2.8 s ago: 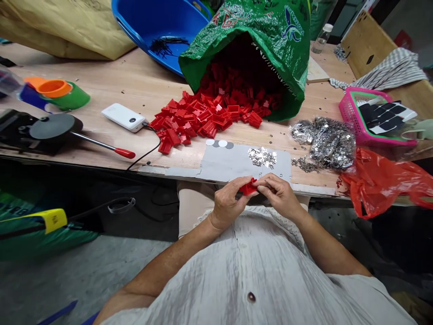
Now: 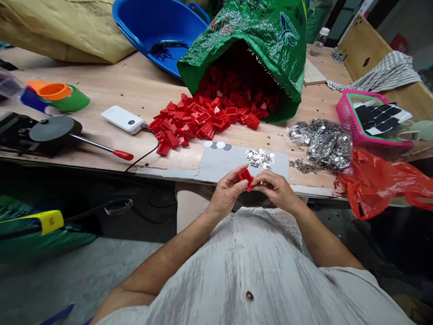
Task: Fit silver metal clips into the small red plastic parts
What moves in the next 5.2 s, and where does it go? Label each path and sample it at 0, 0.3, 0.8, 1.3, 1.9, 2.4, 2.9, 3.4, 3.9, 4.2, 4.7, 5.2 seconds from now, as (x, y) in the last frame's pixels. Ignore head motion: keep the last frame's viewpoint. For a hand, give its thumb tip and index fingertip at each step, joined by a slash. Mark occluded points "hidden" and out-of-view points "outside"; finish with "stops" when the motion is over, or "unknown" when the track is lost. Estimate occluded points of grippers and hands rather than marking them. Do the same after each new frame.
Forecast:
small red plastic part: (246, 179) (246, 179) (241, 176) (241, 176) (240, 176) (239, 184) (242, 187) (240, 197) hidden hidden hidden hidden
small red plastic part: (252, 121) (252, 121) (252, 121) (252, 121) (252, 121) (252, 121) (252, 121) (252, 121) (252, 121) (252, 121) (251, 126) (234, 138)
small yellow-handled screwdriver: (264, 184) (267, 182) (256, 181) (254, 182) hidden hidden hidden hidden hidden hidden hidden hidden
left hand: (248, 182)/(248, 166) (248, 184)/(246, 170) (247, 183)/(248, 171) (246, 183)/(249, 173) (246, 183)/(247, 175) (236, 177)/(233, 184) (237, 178)/(236, 187) (240, 196)/(239, 192) (254, 200)/(257, 196) (252, 139)/(254, 129) (249, 128)/(252, 128) (234, 142)/(235, 134)
right hand: (254, 187)/(251, 187) (261, 184)/(253, 172) (254, 183)/(249, 180) (254, 183)/(247, 181) (251, 182)/(247, 181) (248, 190)/(240, 178) (250, 186)/(241, 183) (277, 171)/(274, 169) (273, 157)/(272, 156) (272, 158)/(272, 158) (272, 157)/(270, 156) (273, 157)/(269, 155)

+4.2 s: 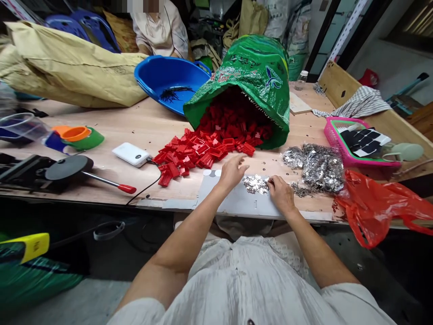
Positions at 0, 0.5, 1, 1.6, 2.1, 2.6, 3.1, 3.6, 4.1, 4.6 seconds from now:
small red plastic part: (248, 150) (247, 154) (232, 166) (244, 189) (248, 196) (244, 202) (247, 203) stops
small yellow-handled screwdriver: hidden hidden hidden (277, 184) (276, 191) hidden hidden hidden hidden (284, 203)
left hand: (249, 167)/(250, 157) (246, 155)/(249, 155) (232, 170)/(233, 163) (250, 193)/(250, 185) (253, 201)/(253, 190) (247, 201)/(248, 187) (250, 203)/(250, 190) (250, 203)/(250, 190) (249, 205)/(247, 190) (253, 209)/(251, 199)
right hand: (269, 183)/(269, 183) (269, 182)/(267, 181) (270, 183)/(266, 180) (266, 187)/(270, 184) (264, 192)/(268, 191) (304, 189)/(301, 187) (297, 192)/(296, 192) (301, 197)/(298, 195) (296, 197)/(294, 196) (275, 205)/(274, 204)

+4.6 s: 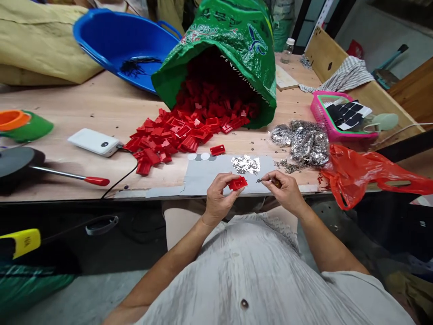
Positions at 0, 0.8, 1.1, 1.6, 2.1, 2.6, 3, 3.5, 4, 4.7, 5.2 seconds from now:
small red plastic part: (237, 183) (240, 189) (240, 188) (244, 195) (243, 199) (241, 204) (231, 193) (229, 189) (230, 188) (232, 188) (222, 183)
small yellow-handled screwdriver: (273, 180) (255, 187) (263, 181) (261, 184) (259, 191) (257, 195) (258, 188) (260, 180) (262, 173) (250, 187) (251, 187)
left hand: (243, 188)/(240, 178) (245, 192)/(243, 183) (245, 193)/(243, 183) (249, 199)/(250, 190) (249, 205)/(247, 195) (246, 212)/(243, 202) (233, 200)/(228, 188) (228, 193)/(227, 179) (230, 190)/(229, 175) (232, 191)/(232, 175) (231, 190)/(228, 178)
right hand: (265, 181)/(264, 181) (249, 186)/(242, 187) (254, 183)/(251, 183) (249, 191)/(256, 188) (250, 198)/(253, 192) (249, 204)/(250, 196) (257, 178)/(256, 176) (260, 169)/(259, 171) (254, 177)/(252, 178) (241, 195)/(239, 191) (246, 188)/(237, 182)

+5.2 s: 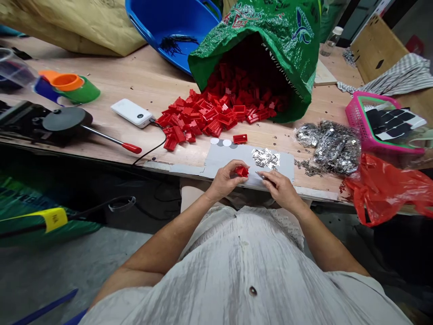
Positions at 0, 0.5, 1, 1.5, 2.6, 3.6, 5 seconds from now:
small red plastic part: (242, 172) (242, 171) (242, 172) (238, 170) (244, 198) hidden hidden
small red plastic part: (240, 139) (240, 139) (240, 139) (240, 139) (240, 139) (240, 139) (253, 174)
small yellow-handled screwdriver: (269, 181) (258, 179) (254, 179) (258, 173) hidden hidden (289, 174)
left hand: (249, 180)/(248, 168) (248, 180)/(250, 168) (247, 178)/(249, 170) (246, 175)/(242, 164) (246, 191)/(239, 193) (240, 144)/(241, 134) (259, 180)/(253, 166)
right hand: (264, 181)/(256, 173) (255, 180)/(250, 176) (254, 180)/(249, 179) (257, 178)/(252, 173) (276, 175)/(271, 171) (302, 164)/(301, 164) (279, 177)/(278, 177)

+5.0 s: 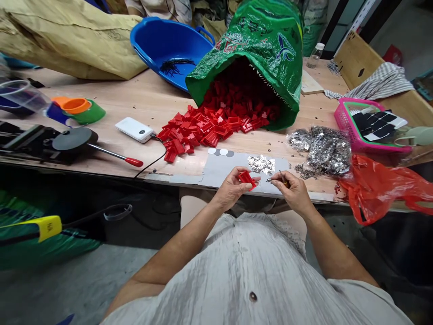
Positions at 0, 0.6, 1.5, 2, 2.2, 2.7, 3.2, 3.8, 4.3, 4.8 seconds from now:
small red plastic part: (248, 180) (250, 187) (247, 188) (249, 192) (248, 191) (246, 194) (245, 194) (247, 195) (241, 185) (244, 188)
small yellow-handled screwdriver: (283, 178) (268, 188) (266, 187) (265, 188) (266, 187) (268, 187) (266, 188) (267, 188) (270, 184) (265, 184)
left hand: (253, 185)/(248, 172) (258, 196)/(254, 182) (258, 193)/(256, 182) (252, 185)/(253, 190) (251, 185)/(251, 189) (253, 187)/(254, 189) (251, 189)/(251, 191) (251, 190)/(252, 192) (251, 190)/(245, 176) (252, 193)/(248, 182)
right hand: (273, 181)/(272, 181) (262, 188)/(258, 188) (261, 187)/(257, 187) (259, 188)/(257, 187) (258, 187)/(257, 189) (259, 186)/(259, 190) (258, 188)/(259, 189) (259, 189)/(260, 190) (262, 185)/(264, 188) (258, 185)/(258, 190)

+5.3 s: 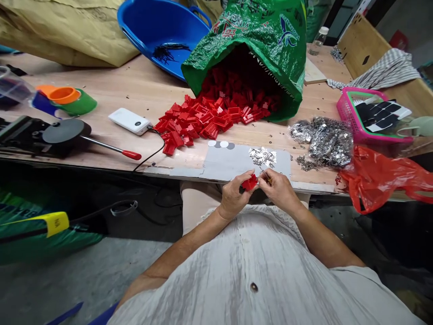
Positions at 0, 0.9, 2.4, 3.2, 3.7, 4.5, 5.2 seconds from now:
small red plastic part: (250, 182) (251, 184) (243, 174) (245, 171) (246, 174) stops
small yellow-handled screwdriver: (267, 178) (270, 178) hidden (280, 156) (276, 162) (269, 174) (267, 177)
left hand: (257, 188)/(252, 177) (260, 190)/(255, 178) (246, 178)/(241, 165) (247, 174)/(243, 160) (249, 177)/(245, 162) (257, 185)/(253, 171) (254, 182)/(246, 171)
right hand: (261, 179)/(261, 184) (260, 180)/(264, 182) (278, 154)/(276, 153) (277, 156)/(276, 155) (279, 158)/(275, 158) (257, 177)/(259, 175) (256, 178)/(259, 176)

